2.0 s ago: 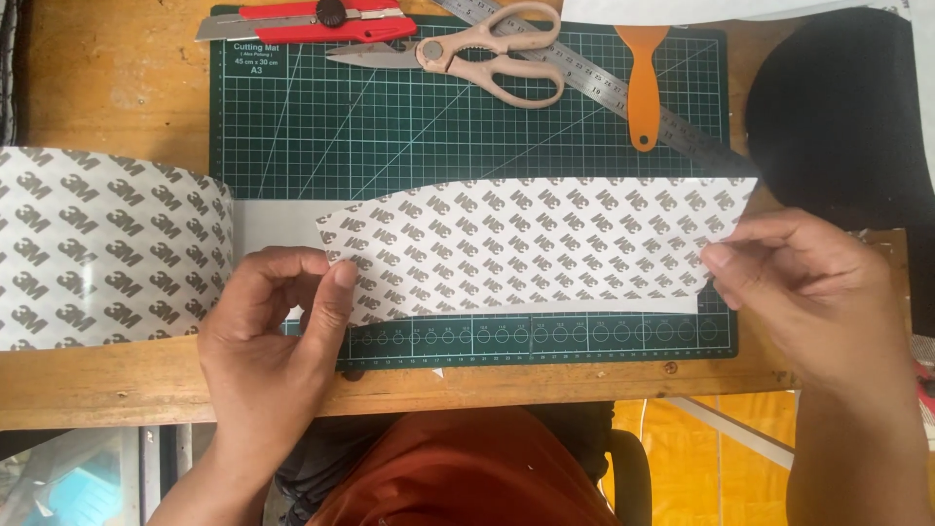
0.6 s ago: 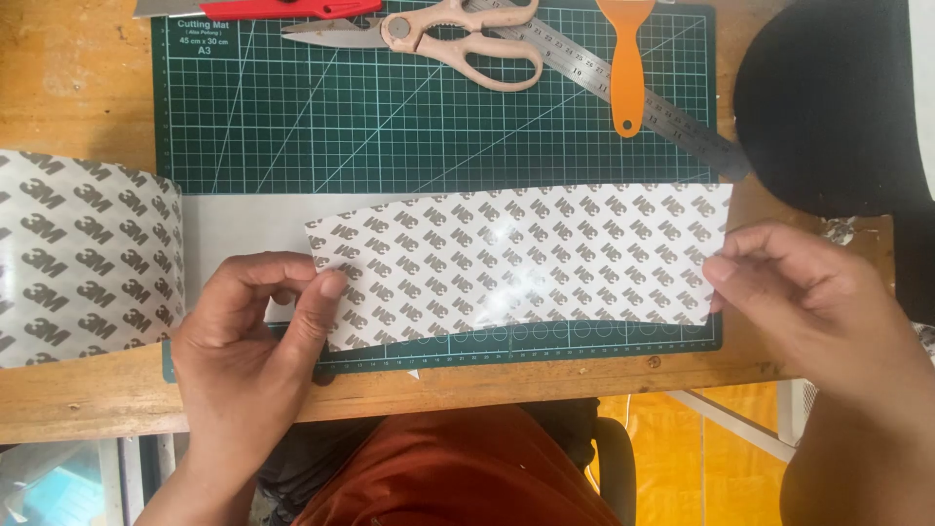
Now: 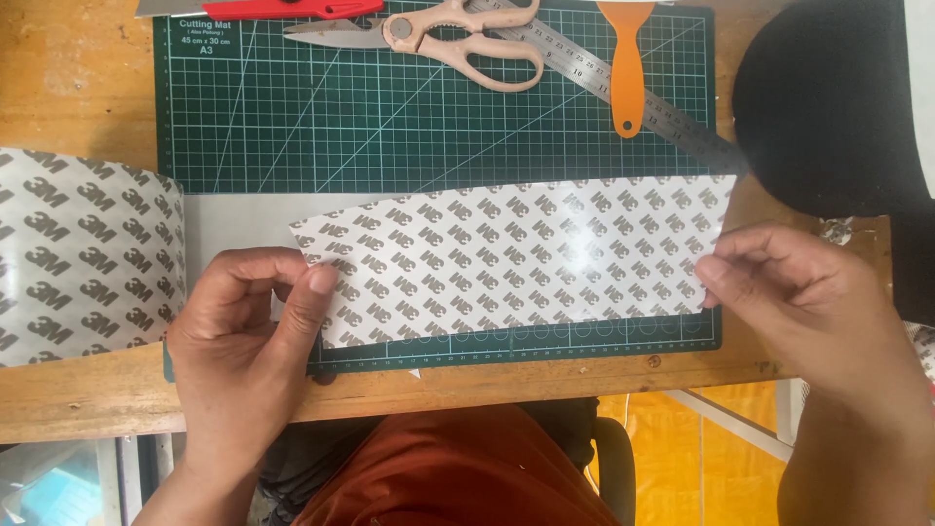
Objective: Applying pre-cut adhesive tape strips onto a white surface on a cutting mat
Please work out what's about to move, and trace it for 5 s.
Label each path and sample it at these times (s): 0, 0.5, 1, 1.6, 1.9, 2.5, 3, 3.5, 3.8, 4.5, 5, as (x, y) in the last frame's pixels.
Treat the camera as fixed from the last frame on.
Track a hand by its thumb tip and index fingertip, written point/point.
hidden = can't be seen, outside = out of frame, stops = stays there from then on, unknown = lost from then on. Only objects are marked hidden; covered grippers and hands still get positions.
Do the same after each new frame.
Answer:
left hand: (323, 279)/(307, 275) (342, 286)/(325, 279) (353, 288)/(332, 279) (365, 289)/(343, 281) (368, 287)/(344, 277) (371, 282)/(346, 275) (373, 277)/(345, 267) (372, 273)/(344, 264) stops
right hand: (702, 281)/(695, 271) (683, 264)/(677, 275) (676, 262)/(678, 287) (665, 258)/(668, 286) (663, 258)/(672, 289) (662, 259)/(675, 289) (664, 262)/(678, 285) (663, 262)/(677, 281) stops

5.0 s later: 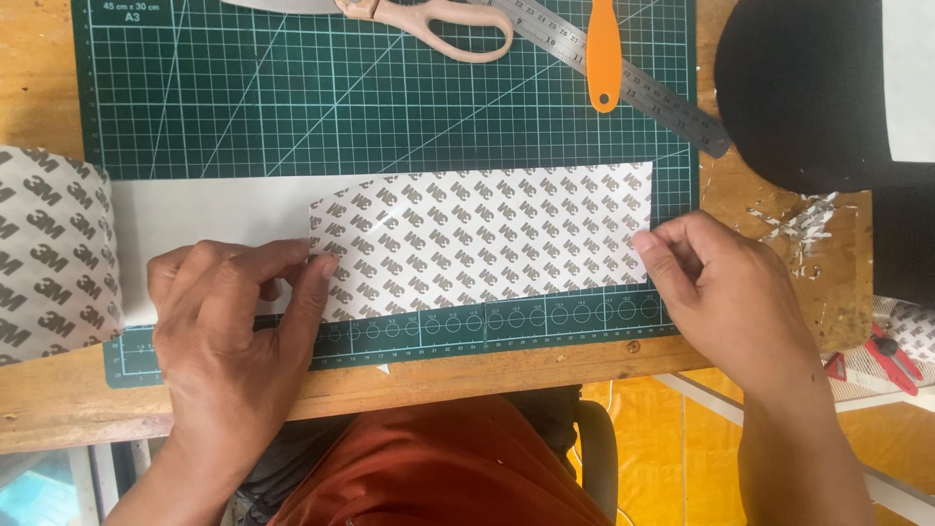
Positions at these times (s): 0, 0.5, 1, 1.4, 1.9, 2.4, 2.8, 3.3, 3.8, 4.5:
left hand: (334, 260)/(302, 254) (334, 256)/(302, 253) (332, 254)/(303, 252) (332, 252)/(299, 254) (332, 251)/(300, 254) (336, 253)/(306, 252) (330, 249)/(307, 248) (331, 247)/(305, 254) (321, 245)/(306, 259) (289, 253)/(310, 255)

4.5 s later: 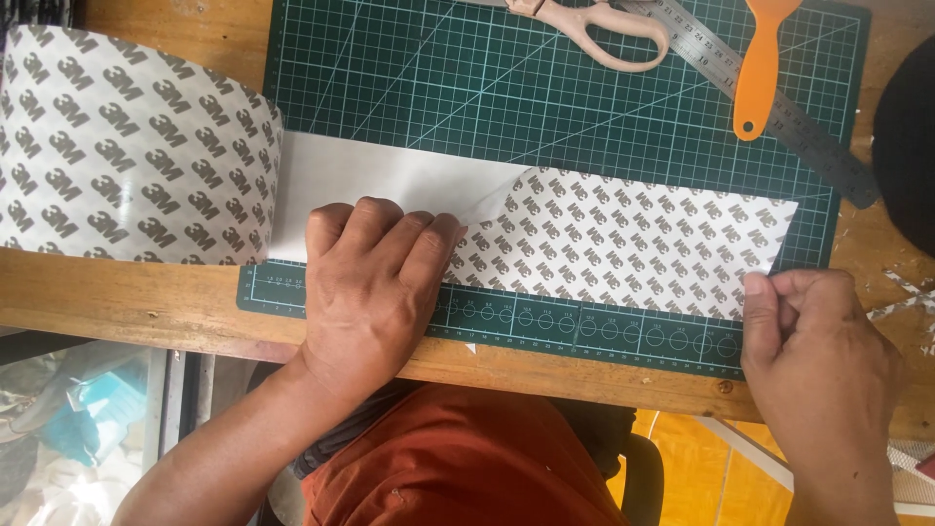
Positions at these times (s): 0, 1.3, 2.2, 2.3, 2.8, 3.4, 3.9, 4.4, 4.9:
pre-cut 3M tape strip: (618, 243) (610, 239) (605, 237) (606, 239) (607, 236) (613, 237) (615, 235) (623, 236) (580, 232)
left hand: (431, 219)/(449, 225) (459, 213)/(441, 226) (458, 217)/(441, 210) (440, 215)/(454, 197) (430, 223)/(446, 194) (586, 352)/(575, 219) (577, 355)/(573, 222) (581, 351)/(574, 220) (555, 312)/(546, 232)
right hand: (752, 284)/(785, 296) (752, 287)/(788, 294) (757, 286)/(773, 238) (755, 287)/(772, 239) (767, 291)/(772, 238) (571, 319)/(593, 216) (781, 293)/(858, 239) (766, 275)/(811, 248) (554, 334)/(563, 286)

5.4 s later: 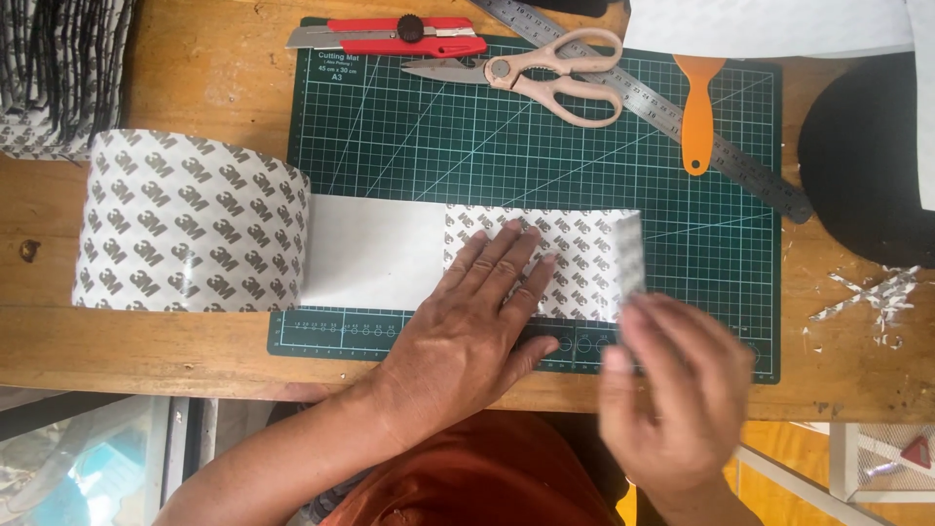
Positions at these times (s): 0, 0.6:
pre-cut 3M tape strip: (570, 264) (593, 265)
left hand: (558, 344)/(550, 261) (554, 372)/(549, 266)
right hand: (617, 345)/(640, 320) (731, 316)/(713, 254)

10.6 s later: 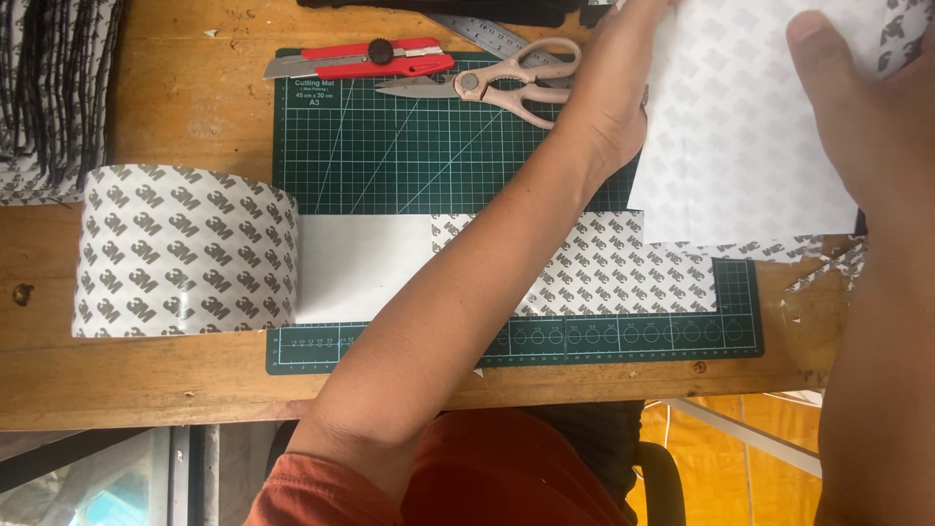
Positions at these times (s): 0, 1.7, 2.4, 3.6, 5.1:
bunch of white backing sheets: (767, 129) (857, 398) hidden hidden hidden
left hand: outside (676, 136)/(673, 135) (456, 303)/(452, 292) (482, 336)/(476, 292) (470, 319)/(465, 276)

